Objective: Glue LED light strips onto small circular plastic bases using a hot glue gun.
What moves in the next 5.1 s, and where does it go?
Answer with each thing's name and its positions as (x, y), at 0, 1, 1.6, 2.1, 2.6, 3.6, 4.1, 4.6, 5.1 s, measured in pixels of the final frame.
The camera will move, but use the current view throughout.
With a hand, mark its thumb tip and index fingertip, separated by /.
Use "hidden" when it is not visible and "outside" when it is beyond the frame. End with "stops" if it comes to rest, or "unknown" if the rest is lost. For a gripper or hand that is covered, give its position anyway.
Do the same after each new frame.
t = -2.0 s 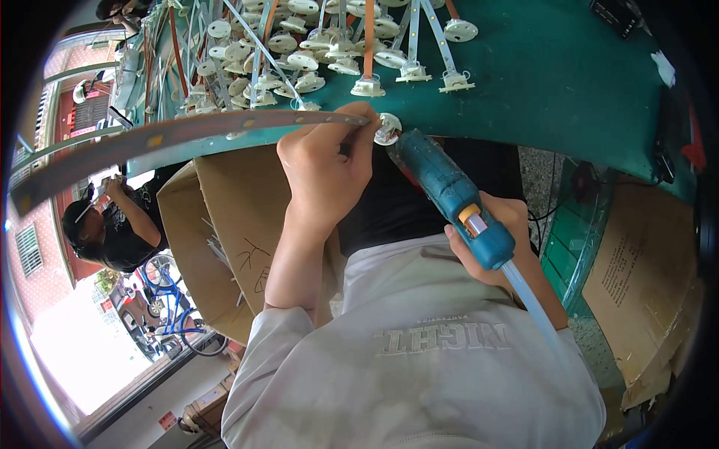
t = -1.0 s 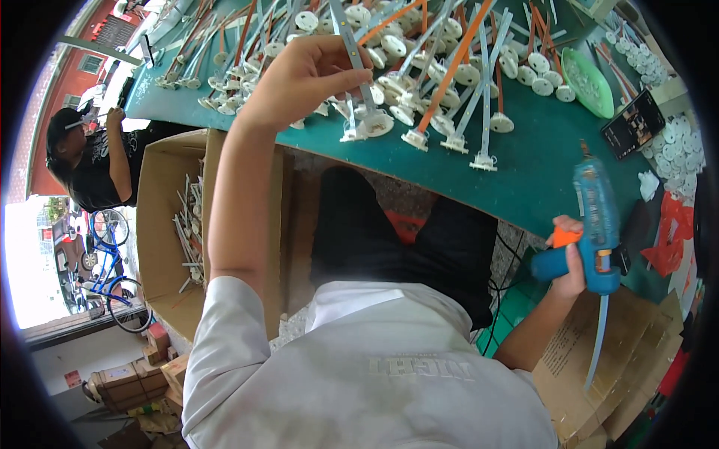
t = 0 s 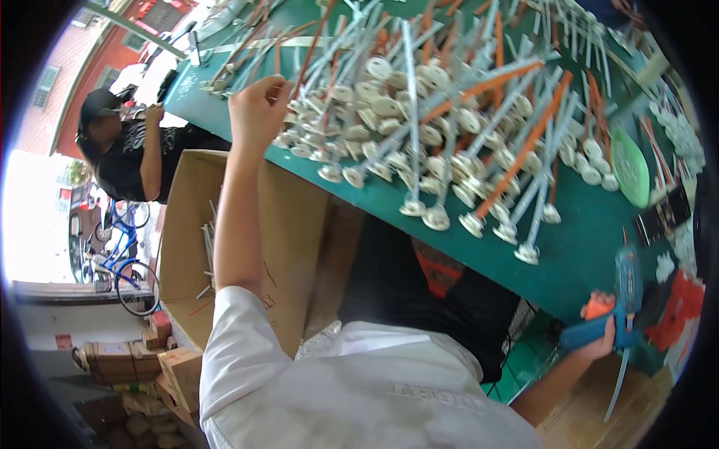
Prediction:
blue hot glue gun: (627, 294) (621, 290) (568, 327) (495, 324) (490, 324) (501, 332) (492, 324) stops
LED strip with round base: hidden (240, 57) (379, 202) (395, 156) (406, 151) (385, 178) (431, 155) (434, 159) (420, 152)
left hand: (294, 86)/(288, 82) (211, 100)/(211, 96) (460, 250)/(464, 243) (470, 246)/(474, 238) (474, 249)/(478, 244) (471, 246)/(478, 237) stops
right hand: (611, 320)/(609, 297) (610, 308)/(609, 286) (544, 350)/(552, 332) (476, 350)/(483, 343) (476, 348)/(484, 346) (482, 357)/(489, 351) (477, 347)/(486, 343) stops

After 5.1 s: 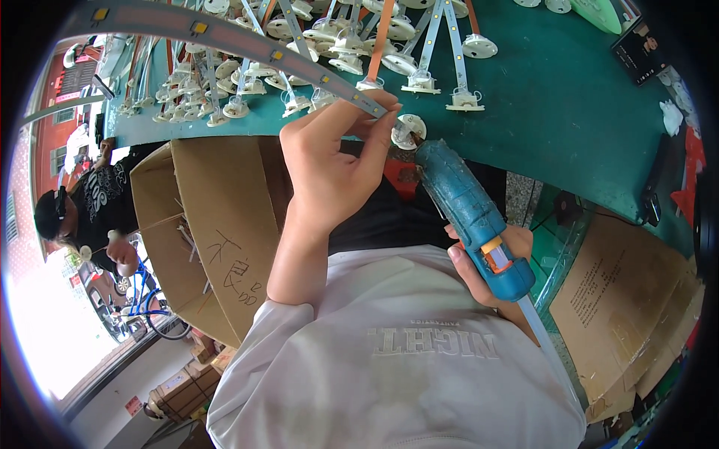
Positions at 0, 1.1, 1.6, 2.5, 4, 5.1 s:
blue hot glue gun: (470, 213) (481, 216) (472, 220) (514, 211) (656, 163) (644, 143)
LED strip with round base: (253, 47) (251, 238) (243, 233) (257, 205) outside outside
left hand: (386, 116)/(387, 104) (396, 146)/(406, 138) (387, 145)/(400, 137) (379, 147)/(399, 135) (136, 85)/(135, 81) (149, 111)/(149, 109)
right hand: (453, 250)/(466, 239) (463, 254)/(466, 245) (458, 259)/(467, 255) (485, 255)/(492, 243) (652, 190)/(638, 161) (641, 153)/(628, 137)

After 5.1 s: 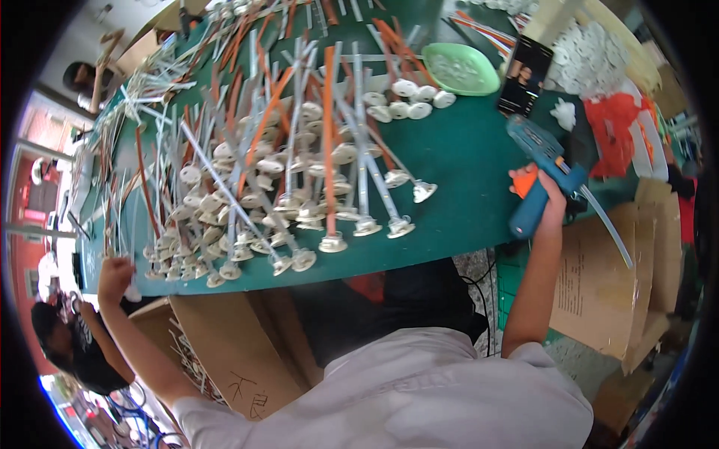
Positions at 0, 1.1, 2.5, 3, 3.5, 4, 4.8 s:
blue hot glue gun: (544, 161) (550, 172) (476, 264) stops
LED strip with round base: (118, 219) (331, 165) (361, 143) (363, 139) (366, 144) (372, 143) (406, 152)
left hand: (132, 270)/(131, 268) (425, 210)/(424, 206) (427, 208)/(431, 201) (429, 208)/(430, 197) (427, 209)/(430, 199) stops
right hand: (544, 171)/(530, 165) (541, 203)/(531, 182) (471, 295)/(471, 286) (463, 295)/(469, 287) (464, 293)/(472, 288) (467, 291)/(474, 287) (468, 291)/(479, 287)

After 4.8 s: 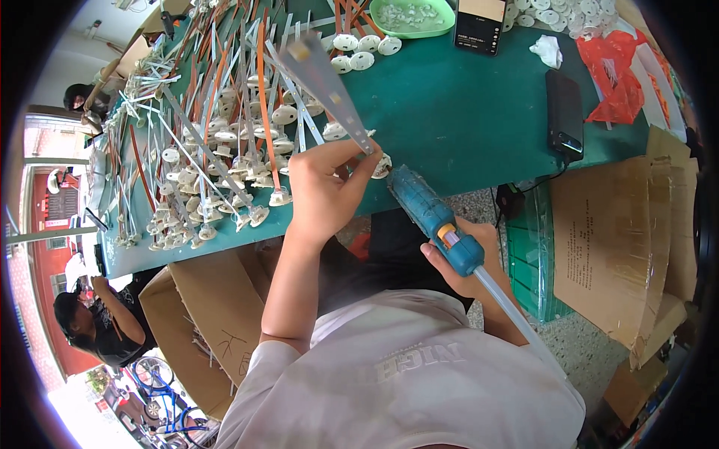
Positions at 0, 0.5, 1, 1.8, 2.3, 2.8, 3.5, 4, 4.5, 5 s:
blue hot glue gun: (433, 216) (453, 216) (441, 230) (438, 229) (436, 227) (419, 234) (478, 207) (523, 128) (512, 109) (525, 99)
LED strip with round base: (337, 101) (299, 74) (307, 88) (329, 90) (343, 91) (302, 85) (320, 55) (328, 106) (299, 112) (299, 112)
left hand: (371, 154)/(373, 149) (373, 150)/(380, 131) (372, 149)/(372, 142) unknown
right hand: (429, 248)/(444, 244) (440, 248)/(444, 238) (432, 258)/(436, 251) (428, 258)/(436, 255) (427, 258)/(437, 257) (415, 265)/(428, 256) (470, 246)/(483, 237) (510, 160)/(507, 148) (526, 123)/(501, 123) (545, 116)/(525, 120)

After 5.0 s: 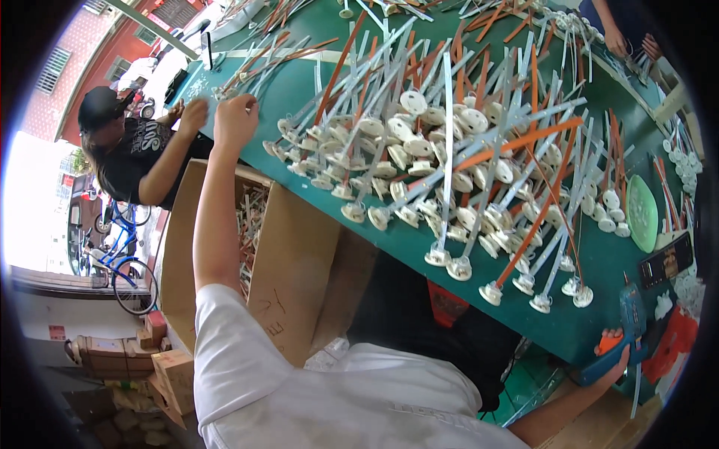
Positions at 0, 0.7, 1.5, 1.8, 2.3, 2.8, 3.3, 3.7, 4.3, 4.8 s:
blue hot glue gun: (631, 323) (627, 327) (613, 368) (567, 382) (572, 375) (544, 377) (542, 377) (544, 379) (540, 378) (532, 379)
LED strip with round base: hidden (258, 40) (481, 280) (532, 232) (519, 252) (524, 261) (532, 250) (540, 242) (547, 233) (559, 221)
left hand: (255, 105)/(256, 101) (240, 74)/(234, 73) (534, 305)/(542, 301) (549, 308)/(555, 307) (554, 312)/(558, 311) stops
right hand: (630, 344)/(620, 334) (628, 342)/(617, 326) (591, 382)/(594, 366) (537, 398)/(555, 380) (542, 388)/(559, 376) (518, 395)/(529, 383) (516, 394)/(525, 385) (518, 395)/(528, 386) (515, 394)/(524, 386) (511, 394)/(519, 387)

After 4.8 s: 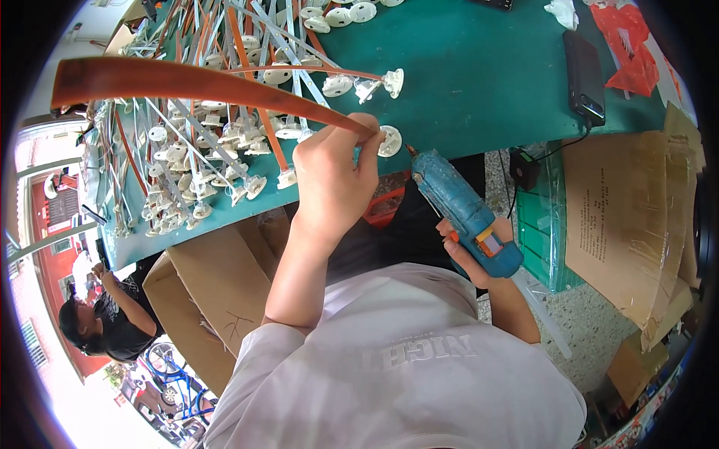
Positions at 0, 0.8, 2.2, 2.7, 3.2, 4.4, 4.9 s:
blue hot glue gun: (461, 209) (442, 209) (438, 210) (456, 211) (470, 209) (434, 218) (453, 214)
LED strip with round base: (236, 90) (237, 76) (291, 112) (253, 125) (336, 39) (338, 53) (337, 55)
left hand: (378, 134)/(376, 129) (377, 134)/(377, 129) (380, 136)/(381, 129) (378, 122)/(378, 92) (388, 122)/(392, 111) stops
right hand: (450, 243)/(452, 229) (433, 242)/(440, 229) (441, 246)/(453, 232) (451, 243)/(465, 233) (452, 246)/(460, 232) (426, 246)/(440, 236) (437, 244)/(449, 230)

